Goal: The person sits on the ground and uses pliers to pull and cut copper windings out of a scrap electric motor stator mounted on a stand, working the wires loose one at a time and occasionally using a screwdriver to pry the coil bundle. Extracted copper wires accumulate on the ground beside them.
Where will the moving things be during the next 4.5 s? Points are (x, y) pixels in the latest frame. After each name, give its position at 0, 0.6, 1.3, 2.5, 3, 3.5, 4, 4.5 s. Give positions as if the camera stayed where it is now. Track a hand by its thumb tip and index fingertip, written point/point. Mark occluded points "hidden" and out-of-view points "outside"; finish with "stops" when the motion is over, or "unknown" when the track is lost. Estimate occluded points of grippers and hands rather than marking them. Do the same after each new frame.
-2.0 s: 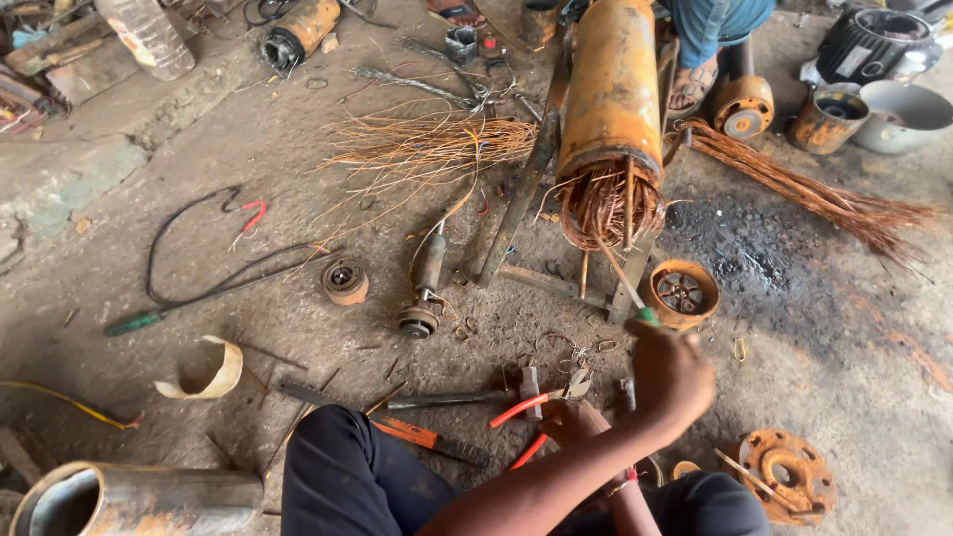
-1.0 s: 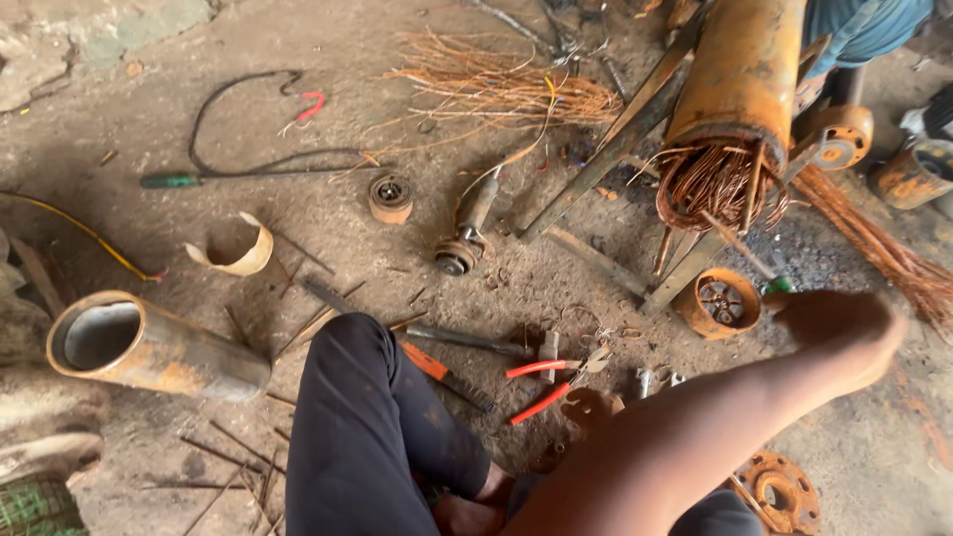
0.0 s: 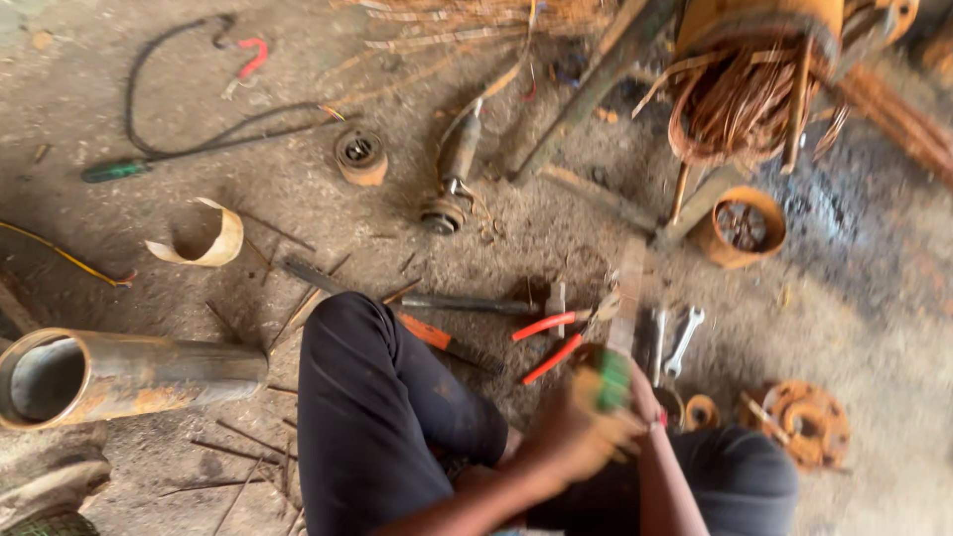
small green-handled screwdriver: (616, 354) (462, 304) (462, 321) stops
red-handled cutting pliers: (569, 331) (569, 331) (595, 367) (714, 234) (726, 240) (734, 219) (707, 227) (686, 221)
left hand: (632, 424)/(622, 406) (503, 337)/(481, 316) (572, 379)/(548, 366) (621, 274)/(609, 317) (623, 287)/(617, 330) (619, 275)/(611, 315) (607, 245)/(586, 281) (619, 257)/(608, 290)
right hand: (568, 361)/(575, 353) (562, 346)/(587, 360) (602, 359)/(598, 360) (723, 276)/(689, 260) (727, 279)/(697, 265) (723, 261)/(701, 254) (683, 245)/(637, 222) (628, 253)/(624, 246)

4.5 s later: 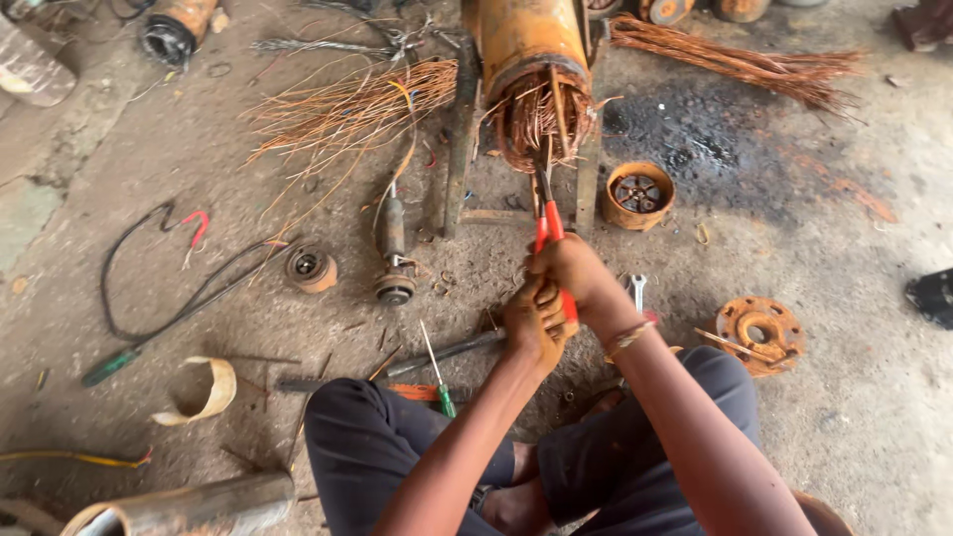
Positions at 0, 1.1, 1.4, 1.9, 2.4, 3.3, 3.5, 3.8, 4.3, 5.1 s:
red-handled cutting pliers: (548, 220) (556, 230) (547, 235) (531, 256) (497, 340) (489, 353) (542, 334) (569, 266) (570, 256) (556, 238)
left hand: (533, 266)/(537, 296) (525, 272)/(600, 289) (511, 285)/(586, 276) (519, 310)/(564, 327) (497, 421)/(548, 397) (509, 432)/(542, 402) (537, 431)/(585, 411) (556, 358)/(614, 342) (573, 345)/(630, 323) (543, 288)/(596, 306)
right hand: (535, 260)/(532, 256) (550, 251)/(522, 246) (544, 257)/(508, 251) (523, 300)/(505, 283) (549, 271)/(549, 259) (557, 223)/(575, 170) (573, 318)/(568, 317) (579, 294)/(570, 284) (586, 287)/(580, 279) (556, 251)/(551, 244)

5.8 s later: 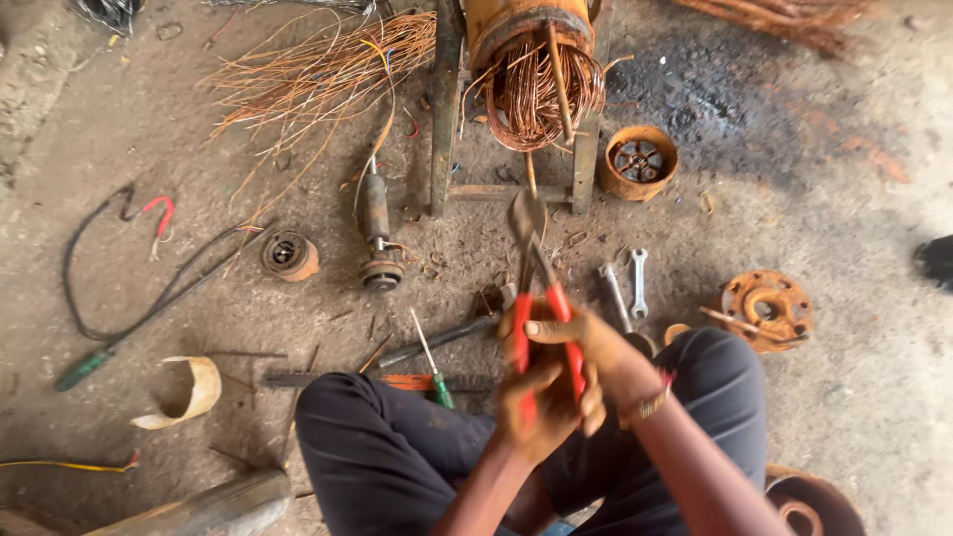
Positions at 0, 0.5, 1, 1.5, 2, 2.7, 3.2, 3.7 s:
red-handled cutting pliers: (539, 301) (473, 346) (487, 346) (485, 351) (492, 345) (489, 347) (489, 352) (491, 363)
left hand: (547, 364)/(579, 370) (499, 376)/(517, 378) (512, 378)/(527, 382) (509, 378)/(524, 385) (514, 369)/(531, 376) (511, 374)/(531, 378) (509, 381)/(531, 385) (507, 396)/(528, 403)
right hand: (524, 322)/(512, 322) (536, 137)/(557, 116) (550, 107)/(563, 128) (555, 113)/(554, 117) (544, 114)/(544, 128) (546, 189)/(559, 151) (549, 173)/(551, 119) (553, 160)/(549, 158)

